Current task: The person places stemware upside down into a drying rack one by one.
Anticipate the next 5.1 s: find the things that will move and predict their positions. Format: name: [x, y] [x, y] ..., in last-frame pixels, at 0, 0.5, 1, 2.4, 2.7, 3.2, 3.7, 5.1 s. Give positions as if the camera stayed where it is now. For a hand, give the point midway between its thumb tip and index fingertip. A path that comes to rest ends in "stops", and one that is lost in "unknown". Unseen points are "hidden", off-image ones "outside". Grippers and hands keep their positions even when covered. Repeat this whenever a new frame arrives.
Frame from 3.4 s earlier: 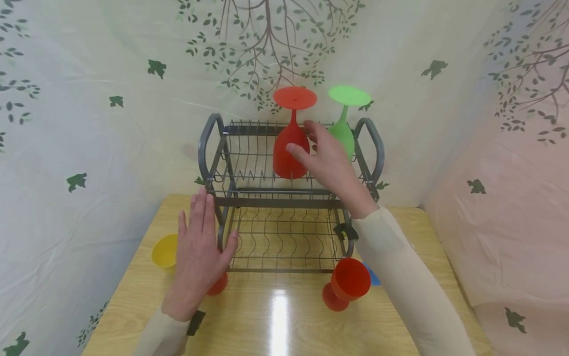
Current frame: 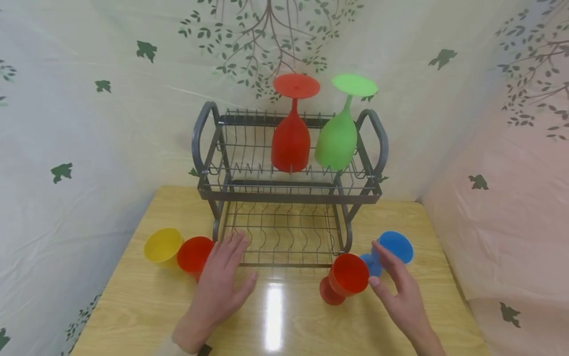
red plastic wine glass: [344, 279] [344, 279] [344, 279] [344, 279] [345, 280] [345, 279] [340, 275] [302, 264]
left hand: [253, 254] [263, 264] [266, 269] [261, 274] [261, 274] [260, 274] [259, 274] [260, 261]
right hand: [373, 260] [367, 268] [365, 273] [352, 279] [351, 279] [350, 276] [345, 271] [304, 268]

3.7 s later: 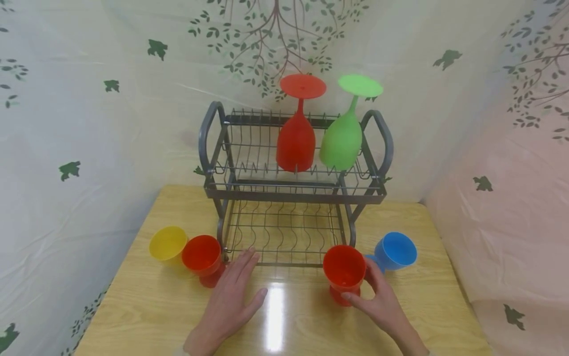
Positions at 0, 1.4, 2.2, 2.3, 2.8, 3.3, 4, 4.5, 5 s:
red plastic wine glass: [344, 274] [306, 262] [306, 272] [306, 272] [306, 273] [305, 271] [298, 265] [294, 258] [294, 261]
left hand: [263, 272] [264, 259] [278, 269] [282, 270] [287, 272] [287, 272] [273, 266] [266, 260] [263, 263]
right hand: [348, 270] [308, 267] [297, 275] [296, 275] [294, 275] [293, 275] [313, 265] [340, 253] [349, 250]

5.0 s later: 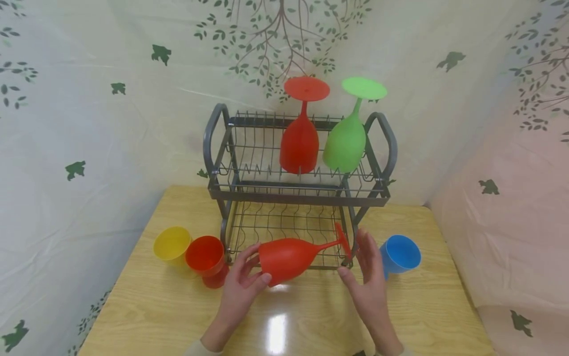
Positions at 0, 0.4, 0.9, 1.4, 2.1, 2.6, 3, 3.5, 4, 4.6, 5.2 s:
red plastic wine glass: [297, 257] [301, 255] [304, 255] [307, 254] [306, 253] [310, 249] [312, 246] [312, 244] [316, 238] [320, 230] [313, 207]
left hand: [266, 260] [271, 257] [274, 255] [274, 252] [275, 251] [271, 251] [256, 243] [226, 227] [215, 210] [222, 207] [222, 207]
right hand: [352, 248] [348, 250] [331, 256] [320, 257] [314, 255] [317, 249] [321, 246] [320, 244] unknown

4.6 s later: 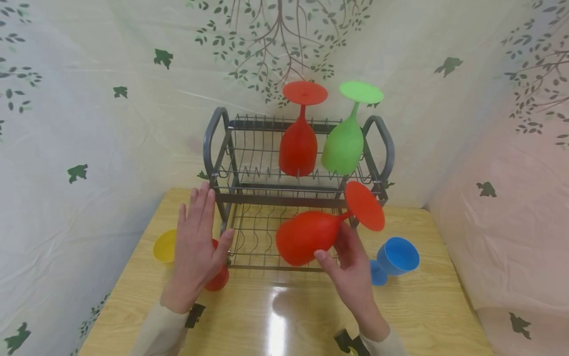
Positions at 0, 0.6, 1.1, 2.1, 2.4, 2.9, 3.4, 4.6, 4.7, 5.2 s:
red plastic wine glass: [318, 231] [311, 209] [301, 186] [279, 137] [270, 127] [258, 121] [252, 124] [247, 138] stops
right hand: [324, 233] [317, 210] [308, 188] [284, 138] [273, 129] [262, 122] [256, 124] [251, 137] [252, 136] [262, 131]

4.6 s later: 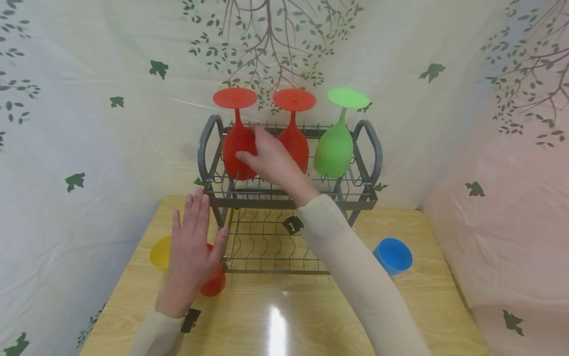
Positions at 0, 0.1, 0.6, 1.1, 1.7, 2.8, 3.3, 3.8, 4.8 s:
right hand: [243, 142] [244, 141] [254, 136] [267, 139] [290, 158] [329, 210] [319, 231] [316, 243] [319, 249]

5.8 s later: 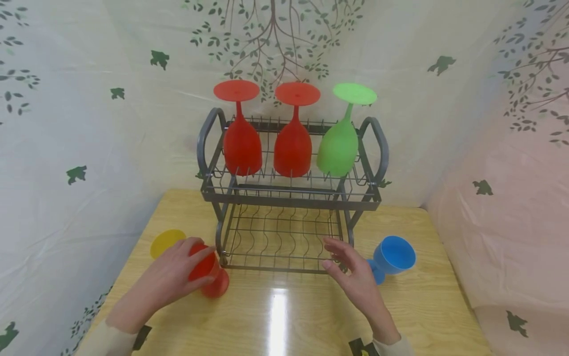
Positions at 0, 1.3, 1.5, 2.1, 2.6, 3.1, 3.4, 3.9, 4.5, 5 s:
red plastic wine glass: [205, 269] [229, 275] [239, 275] [258, 266] [270, 261] [274, 251] [278, 252] [283, 259] stops
left hand: [216, 265] [224, 260] [228, 257] [235, 250] [244, 247] [248, 243] [253, 245] [258, 249] stops
right hand: [325, 250] [327, 252] [327, 253] [332, 257] [339, 253] [329, 251] [321, 252] [307, 257] [300, 257] [298, 253]

